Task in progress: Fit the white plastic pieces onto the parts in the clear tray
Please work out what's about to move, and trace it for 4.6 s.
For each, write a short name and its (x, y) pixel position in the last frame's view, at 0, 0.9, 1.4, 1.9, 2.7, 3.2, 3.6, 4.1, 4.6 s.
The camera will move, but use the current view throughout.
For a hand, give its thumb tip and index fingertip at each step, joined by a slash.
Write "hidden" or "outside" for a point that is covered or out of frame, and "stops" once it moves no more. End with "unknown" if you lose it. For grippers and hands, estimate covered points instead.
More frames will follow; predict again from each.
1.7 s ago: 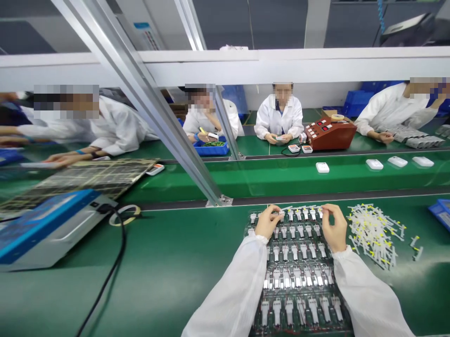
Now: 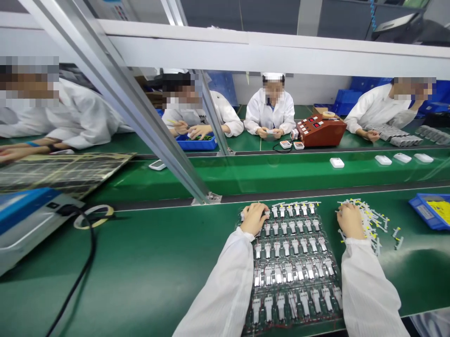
white plastic strip with yellow tab: hidden hidden hidden (319, 220) (272, 197) (269, 194) (264, 201) stops

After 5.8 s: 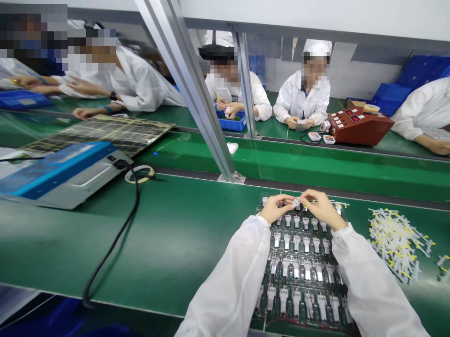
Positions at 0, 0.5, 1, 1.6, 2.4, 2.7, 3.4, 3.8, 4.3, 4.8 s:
white T-shaped part: (296, 202) (296, 203) (295, 205) (294, 203) (293, 204) (296, 203) (281, 188) (281, 190) (282, 192) (286, 197)
white plastic strip with yellow tab: (297, 198) (297, 199) hidden hidden hidden hidden (286, 186) (287, 189) (288, 193) (293, 198)
left hand: (296, 207)/(295, 200) (294, 203)/(296, 200) (295, 205)/(295, 201) (295, 205)/(295, 202) (294, 201)/(300, 203) (294, 202)/(298, 201) (285, 192)/(283, 192) (286, 193)/(282, 194) (288, 196)/(284, 194) (287, 198)/(287, 195)
right hand: (300, 198)/(299, 202) (300, 197)/(299, 202) (299, 198)/(297, 203) (298, 198)/(296, 203) (299, 197)/(297, 203) (301, 196)/(298, 201) (353, 201)/(347, 203) (352, 217)/(346, 218) stops

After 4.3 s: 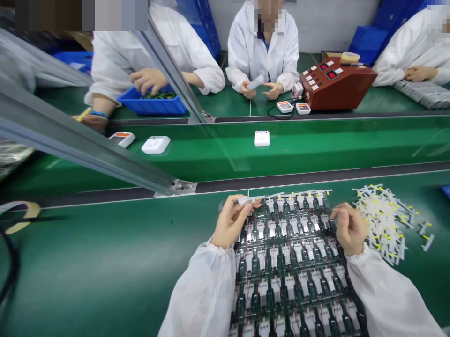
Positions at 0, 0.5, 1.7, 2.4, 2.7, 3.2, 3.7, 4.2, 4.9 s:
white T-shaped part: (243, 200) (253, 202) (262, 207) stops
white T-shaped part: hidden hidden (249, 210) (249, 210) (249, 210) (249, 210) (249, 210) (248, 209) (288, 238)
white plastic strip with yellow tab: (252, 199) (261, 201) stops
white plastic strip with yellow tab: hidden hidden hidden hidden hidden hidden hidden (394, 201) (303, 255)
left hand: (251, 206)/(247, 201) (252, 206)/(252, 200) (251, 208)/(253, 203) (250, 214)/(250, 206) (250, 214)/(251, 206) (248, 217)/(250, 207) (248, 216)/(250, 207) (251, 215)/(246, 198) (291, 248)/(290, 224)
right hand: (341, 213)/(335, 215) (337, 211)/(332, 213) (333, 212)/(329, 214) (350, 204)/(347, 202) (357, 207)/(353, 206) (367, 204)/(362, 205) (366, 205)/(364, 209) (382, 193)/(379, 195) (313, 228)/(307, 224)

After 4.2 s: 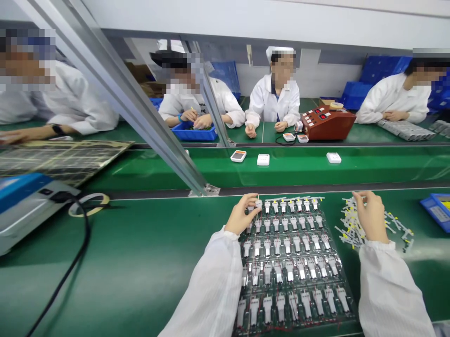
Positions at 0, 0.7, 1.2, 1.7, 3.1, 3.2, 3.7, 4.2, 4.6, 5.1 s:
white T-shaped part: (258, 204) (287, 224) (287, 224) (289, 231) stops
white plastic strip with yellow tab: (356, 194) (294, 218) (290, 219) (293, 223) (427, 233) (436, 233) stops
left hand: (260, 208)/(257, 196) (289, 229)/(289, 215) (289, 228)/(289, 220) (291, 235)/(289, 230) stops
right hand: (355, 193)/(355, 197) (304, 213)/(300, 212) (294, 226)/(292, 221) (295, 225)/(294, 225) (427, 234)/(428, 234) (435, 231)/(435, 231) (398, 236)/(399, 234) (394, 233)/(394, 233) (362, 211)/(363, 212) (361, 211)/(358, 209)

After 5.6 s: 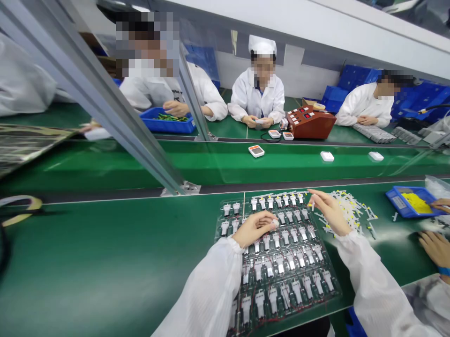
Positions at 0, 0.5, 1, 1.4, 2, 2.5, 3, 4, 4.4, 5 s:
white T-shaped part: (275, 223) (274, 220) (274, 219) (273, 220) (273, 218) (267, 216) (244, 202) (245, 206) stops
white plastic strip with yellow tab: (311, 199) (279, 214) (278, 215) (275, 216) (274, 214) (271, 211) (245, 197) stops
white plastic strip with yellow tab: hidden hidden hidden hidden hidden hidden hidden hidden (316, 214) (307, 195)
left hand: (278, 225)/(276, 221) (277, 223)/(274, 219) (277, 221)/(273, 219) (277, 221)/(275, 220) (273, 213)/(275, 216) (268, 214)/(264, 213) (244, 200)/(244, 200) (235, 211)/(236, 206) stops
right hand: (314, 197)/(308, 191) (282, 213)/(280, 205) (280, 216)/(280, 211) (278, 216)/(277, 217) (279, 216)/(277, 215) (282, 215)/(279, 209) (284, 214)/(279, 212) (314, 201)/(311, 203) (322, 214)/(317, 216) (308, 198)/(306, 197)

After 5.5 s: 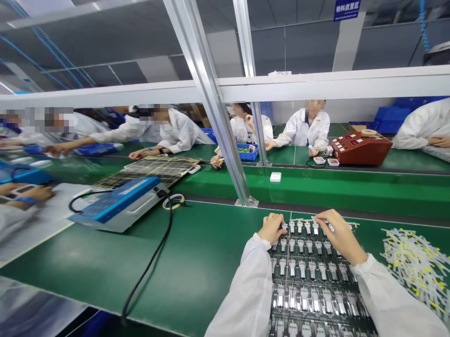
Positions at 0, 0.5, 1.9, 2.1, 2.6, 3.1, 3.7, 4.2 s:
white T-shaped part: (284, 227) (299, 227) (302, 229) (302, 228) (302, 228) (281, 222) (284, 224) hidden
white plastic strip with yellow tab: (320, 220) (307, 224) (303, 225) (303, 224) (303, 224) (283, 217) stops
left hand: (285, 232)/(284, 226) (301, 234)/(296, 223) (305, 237)/(298, 225) (306, 236)/(296, 225) (306, 235)/(296, 226) (285, 222)/(281, 220) (284, 223)/(282, 220) (283, 225)/(281, 222)
right hand: (320, 222)/(316, 221) (310, 223)/(306, 223) (307, 229)/(300, 229) (307, 229)/(300, 229) (309, 229)/(301, 233) (341, 228)/(336, 217) (369, 235)/(363, 227) (370, 237)/(364, 233)

